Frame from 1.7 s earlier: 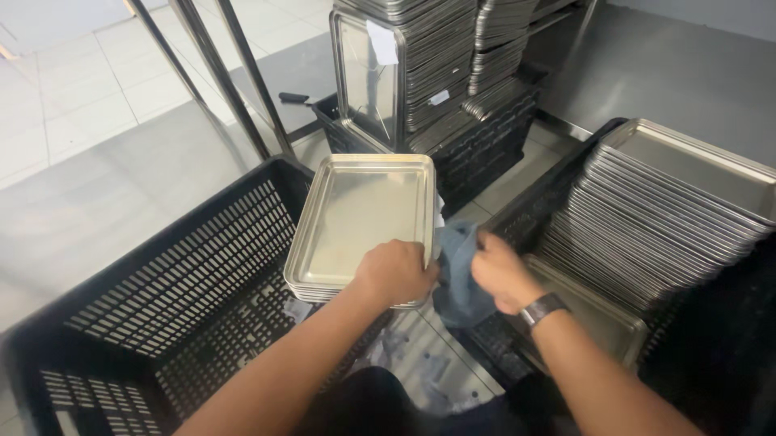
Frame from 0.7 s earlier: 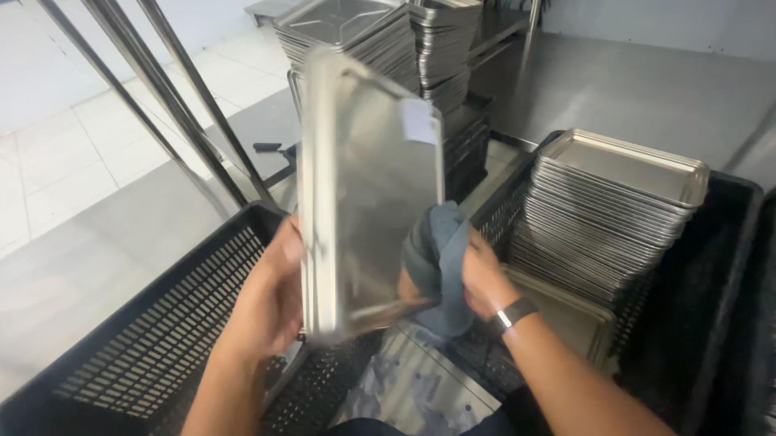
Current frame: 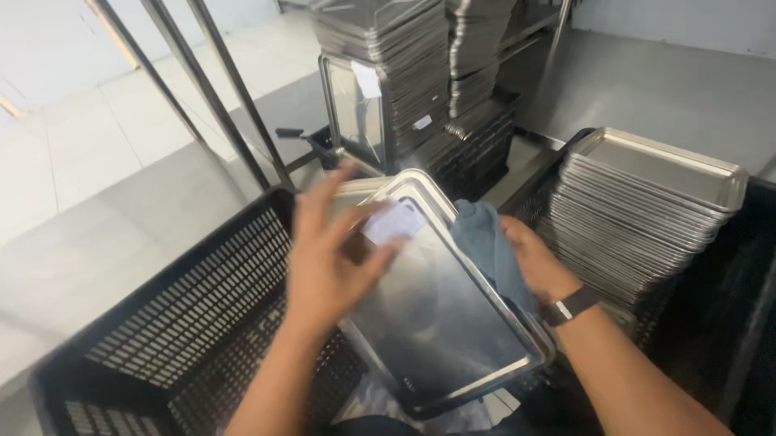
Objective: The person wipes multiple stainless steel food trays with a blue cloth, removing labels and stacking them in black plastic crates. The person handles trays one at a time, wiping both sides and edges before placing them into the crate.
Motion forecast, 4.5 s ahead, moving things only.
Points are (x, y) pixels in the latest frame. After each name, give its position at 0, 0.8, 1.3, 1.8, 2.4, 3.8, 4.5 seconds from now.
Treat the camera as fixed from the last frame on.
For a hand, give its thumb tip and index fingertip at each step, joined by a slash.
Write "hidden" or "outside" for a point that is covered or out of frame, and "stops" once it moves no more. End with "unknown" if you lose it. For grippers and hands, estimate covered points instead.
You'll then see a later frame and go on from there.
blue cloth: (489, 252) (543, 226) (539, 233) (696, 157) (545, 232) (629, 283) (559, 150)
stainless steel tray: (436, 297) (462, 253) (469, 314) (448, 269) (406, 203) (513, 282) (541, 240)
white paper label: (394, 224) (419, 312) hidden hidden hidden hidden hidden
left hand: (397, 242)/(373, 197) (422, 304)/(416, 310) (402, 264)/(426, 260) (335, 232)/(370, 224) (360, 183)/(384, 177) (490, 243)/(480, 261) (492, 214)/(522, 218)
right hand: (504, 221)/(482, 218) (558, 198)/(533, 200) (542, 209)/(530, 218) (720, 128)/(701, 122) (437, 253)/(440, 210) (647, 215)/(644, 215) (529, 205)/(544, 143)

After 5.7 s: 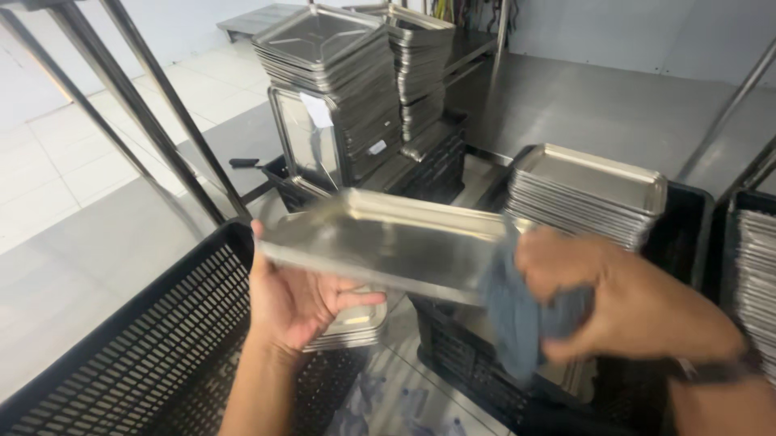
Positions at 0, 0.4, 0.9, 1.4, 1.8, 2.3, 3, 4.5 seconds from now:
blue cloth: (524, 303) (572, 281) (485, 209) (390, 267) (433, 276) (421, 266) (444, 257) (415, 318)
stainless steel tray: (394, 248) (392, 223) (458, 231) (399, 205) (385, 207) (398, 208) (479, 244) (414, 208)
left hand: (264, 230)/(348, 219) (307, 274)/(337, 246) (373, 251)/(400, 236) (306, 232)/(360, 229) (317, 230)/(349, 220) (324, 218)/(372, 218) (394, 250)/(409, 224) (363, 237)/(400, 239)
right hand: (529, 354)/(570, 310) (617, 166)/(589, 170) (451, 220)/(473, 165) (415, 341)/(382, 313) (421, 306)/(404, 287) (414, 298)/(398, 264) (421, 263)/(418, 223) (404, 306)/(409, 233)

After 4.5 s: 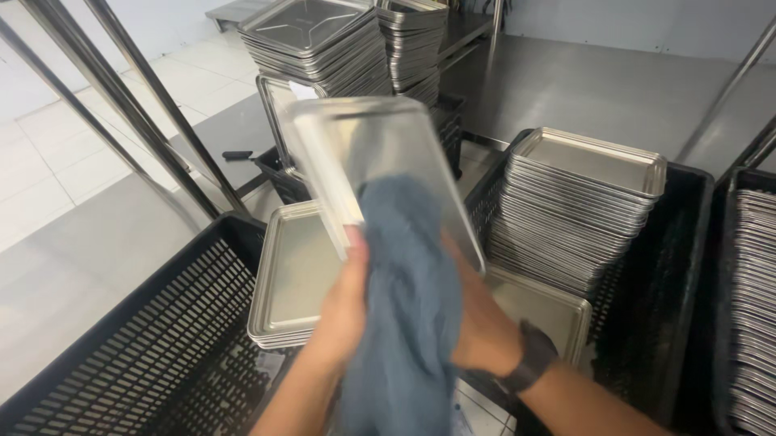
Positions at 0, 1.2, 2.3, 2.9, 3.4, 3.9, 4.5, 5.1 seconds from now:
blue cloth: (403, 309) (636, 249) (473, 283) (423, 302) (400, 297) (396, 284) (438, 261) (467, 268)
stainless steel tray: (382, 200) (527, 192) (482, 333) stops
left hand: (350, 231)/(390, 232) (419, 246)/(405, 215) (423, 285)/(402, 247) (341, 241)/(402, 242) (339, 247)/(390, 243) (349, 247)/(395, 244) (355, 248)/(375, 250) (370, 258)/(374, 267)
right hand: (391, 298)/(395, 226) (633, 214)/(621, 214) (471, 279)/(475, 263) (493, 285)/(494, 283) (487, 230)/(499, 251) (455, 241)/(426, 233) (510, 194)/(511, 174) (543, 186)/(542, 164)

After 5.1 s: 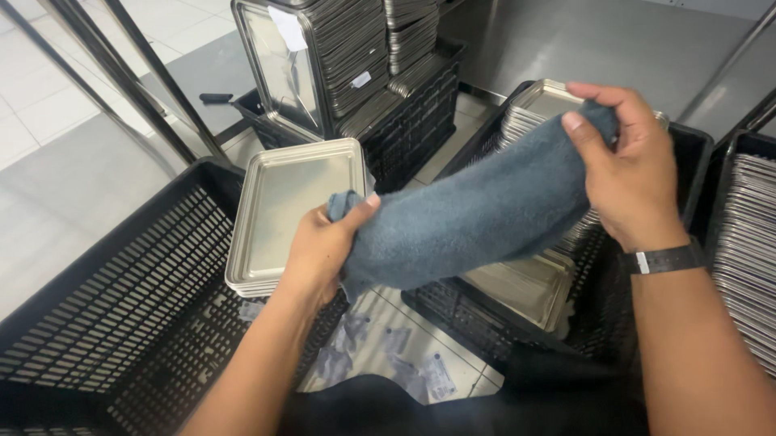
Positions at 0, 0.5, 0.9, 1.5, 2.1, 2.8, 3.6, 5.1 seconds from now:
blue cloth: (473, 212) (480, 215) (447, 223) (421, 205) (407, 225) (360, 241) (451, 222) (390, 260)
left hand: (368, 197)/(370, 207) (335, 185)/(345, 217) (308, 158)/(332, 163) (267, 153)/(300, 169) (211, 135)/(253, 170) (357, 133)/(355, 179) (374, 215)/(344, 212) (370, 225)/(356, 203)
right hand: (568, 122)/(570, 97) (589, 113)/(591, 87) (533, 216)/(542, 198) (580, 160)/(546, 155) (530, 226)/(498, 209) (386, 290)/(376, 222) (482, 200)/(455, 159) (380, 206)/(369, 221)

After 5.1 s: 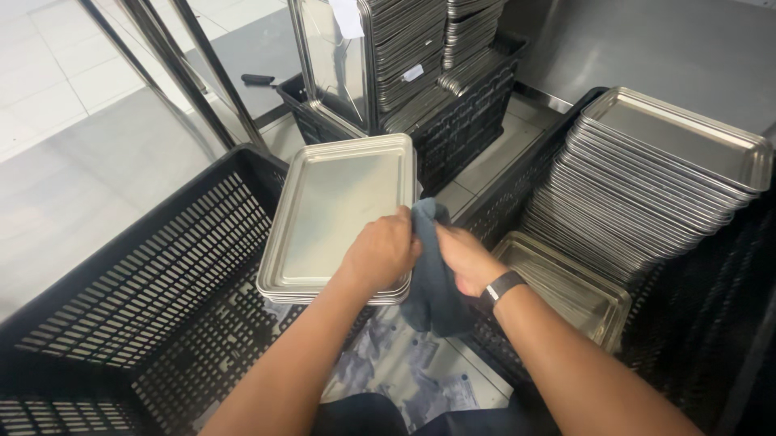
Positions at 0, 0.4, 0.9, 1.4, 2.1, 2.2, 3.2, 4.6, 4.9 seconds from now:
blue cloth: (432, 276) (431, 269) (440, 264) (491, 230) (454, 198) (457, 184) (430, 223) (545, 226) (574, 240)
stainless steel tray: (342, 214) (339, 205) (358, 178) (383, 192) (427, 159) (442, 168) (365, 140) (499, 224) (501, 211)
left hand: (415, 238)/(402, 212) (417, 234)/(402, 219) (384, 180)/(374, 178) (276, 176)/(322, 172) (361, 172)/(417, 170) (383, 174)/(431, 175) (277, 131)/(356, 121) (483, 216)/(510, 202) (431, 200)/(459, 206)
right hand: (426, 217)/(412, 232) (429, 214)/(412, 224) (442, 212)/(424, 218) (504, 176)/(476, 179) (427, 258)/(434, 204) (428, 238)/(435, 187) (434, 272)/(428, 222) (568, 141)/(575, 95) (624, 144)/(592, 156)

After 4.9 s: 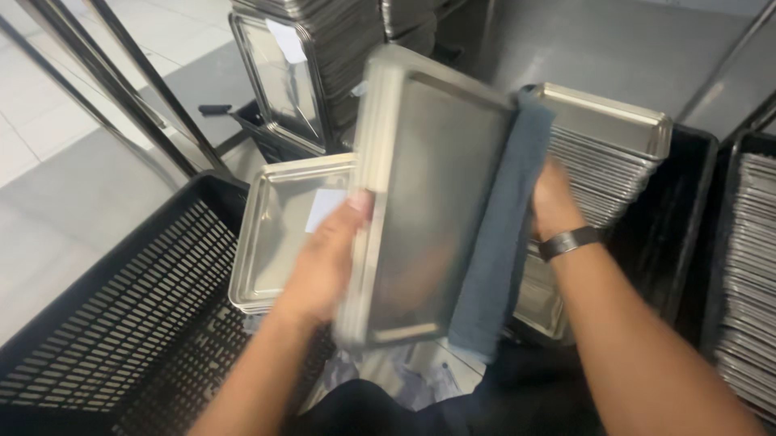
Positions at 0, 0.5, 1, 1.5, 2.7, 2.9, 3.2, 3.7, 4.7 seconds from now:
blue cloth: (503, 224) (546, 156) (372, 258) (408, 220) (467, 176) (522, 169) (559, 228) (581, 293) (408, 229)
stainless steel tray: (430, 206) (431, 144) (397, 140) (426, 159) (427, 172) (434, 181) (465, 193) (540, 268) (520, 267)
left hand: (358, 203)/(388, 206) (302, 168)/(346, 179) (302, 177)/(355, 172) (350, 183)/(390, 165) (343, 185)/(379, 173) (346, 178)/(391, 177) (378, 168)/(415, 177) (481, 278)/(479, 264) (325, 237)/(318, 227)
right hand: (527, 136)/(507, 149) (539, 142)/(527, 122) (387, 291)/(351, 203) (390, 215)/(389, 133) (461, 161)/(465, 94) (521, 144)/(552, 95) (574, 184)/(572, 161) (599, 255)/(601, 255) (419, 215)/(418, 211)

